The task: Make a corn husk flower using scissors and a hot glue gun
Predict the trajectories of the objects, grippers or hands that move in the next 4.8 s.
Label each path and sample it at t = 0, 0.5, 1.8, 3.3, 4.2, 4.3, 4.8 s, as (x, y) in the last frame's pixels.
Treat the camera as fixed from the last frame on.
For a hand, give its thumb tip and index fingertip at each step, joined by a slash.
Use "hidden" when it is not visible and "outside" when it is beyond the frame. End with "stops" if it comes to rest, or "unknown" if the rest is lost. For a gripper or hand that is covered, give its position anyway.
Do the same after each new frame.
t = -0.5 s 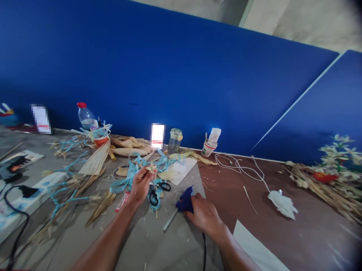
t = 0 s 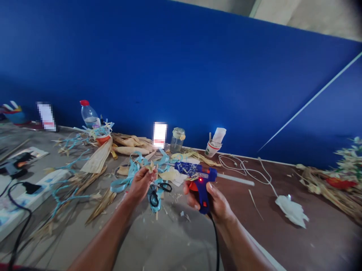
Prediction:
blue hot glue gun: (197, 173) (182, 175) (179, 181) stops
right hand: (208, 186)/(188, 189) (185, 187)/(179, 193) (173, 194)/(184, 197) (176, 194)/(183, 197) stops

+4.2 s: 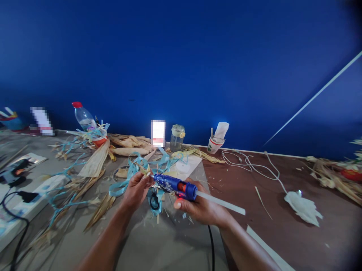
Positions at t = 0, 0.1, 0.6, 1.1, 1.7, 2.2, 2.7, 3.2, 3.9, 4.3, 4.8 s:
blue hot glue gun: (176, 187) (178, 187) (177, 188) (178, 187) (176, 179) (173, 193) (177, 203) (176, 207) stops
small corn husk flower: (147, 172) (146, 172) (148, 174) (146, 172) (145, 168) (144, 171) (151, 171) (154, 175) (156, 176) (156, 178) (161, 177)
left hand: (150, 176)/(149, 180) (150, 175)/(149, 180) (150, 176)/(151, 179) (149, 173)/(150, 177) (148, 172)/(150, 180) (146, 172)/(147, 183) (150, 175)/(153, 181) (154, 176)/(154, 181) (154, 181)/(159, 184) (155, 181)/(159, 185) (158, 181)/(162, 187)
right hand: (173, 204)/(183, 203) (174, 205)/(183, 204) (173, 206)/(183, 204) (173, 203)/(186, 204) (176, 190)/(181, 188) (178, 203)/(178, 194) (183, 215)/(183, 202) (157, 182)/(153, 184) (158, 180)/(156, 180) (160, 181)/(158, 180) (164, 179)/(162, 181)

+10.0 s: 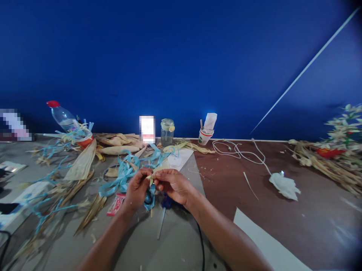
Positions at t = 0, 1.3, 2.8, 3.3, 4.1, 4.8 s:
left hand: (152, 177)/(151, 177) (148, 174)/(147, 172) (152, 179)/(152, 181) (151, 176)/(151, 179) (154, 178)/(151, 176) (151, 176)/(150, 174)
right hand: (155, 175)/(155, 178) (160, 170)/(158, 170) (156, 174)/(157, 177) (164, 165)/(164, 170) (153, 177)/(153, 177) (163, 164)/(160, 170)

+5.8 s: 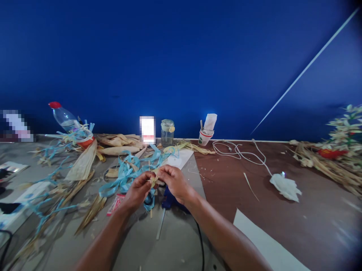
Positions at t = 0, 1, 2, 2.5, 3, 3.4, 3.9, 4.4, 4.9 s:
small corn husk flower: (154, 178) (134, 166) (129, 164) (126, 164) (124, 164) (125, 161) (134, 167) (133, 168) (139, 168)
small corn husk piece: hidden hidden hidden hidden hidden (146, 161) (146, 170) (145, 169) (148, 168)
left hand: (153, 181)/(154, 180) (140, 168)/(137, 169) (135, 166)/(133, 168) (132, 166)/(132, 167) (131, 166)/(130, 167) (132, 165)/(131, 167) (143, 170)/(145, 169) (148, 169)/(146, 170) (151, 171)/(148, 175)
right hand: (156, 171)/(158, 177) (163, 171)/(160, 173) (165, 162)/(164, 163) (147, 172)/(145, 173) (144, 175)/(144, 176) (146, 161)/(146, 164) (146, 167)/(150, 167) (146, 170)/(150, 169) (152, 168)/(153, 170)

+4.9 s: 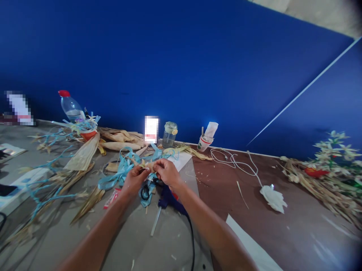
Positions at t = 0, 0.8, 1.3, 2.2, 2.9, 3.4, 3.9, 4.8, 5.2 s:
small corn husk flower: (142, 165) (139, 165) (140, 165) (142, 168) (144, 169) (147, 172) (149, 174) (137, 166) (136, 166)
black-handled scissors: (149, 187) (149, 187) (149, 187) (149, 187) (149, 187) (149, 187) (149, 187) (148, 178) (162, 164)
small corn husk piece: (150, 166) (149, 165) (150, 167) (155, 170) (157, 172) (160, 171) (158, 171) hidden hidden
left hand: (153, 169)/(150, 172) (154, 170)/(152, 170) (153, 172)/(152, 173) (151, 168)/(150, 164) (156, 169)/(153, 171) (156, 173)/(151, 177) (159, 177)/(154, 179) (150, 165)/(145, 169) (149, 164)/(145, 168)
right hand: (154, 166)/(154, 168) (150, 167)/(153, 167) (153, 169)/(154, 167) (157, 168)/(161, 162) (158, 176)/(154, 163) (163, 167)/(162, 156) (161, 168)/(160, 157) (158, 178)/(154, 174) (160, 167)/(159, 164)

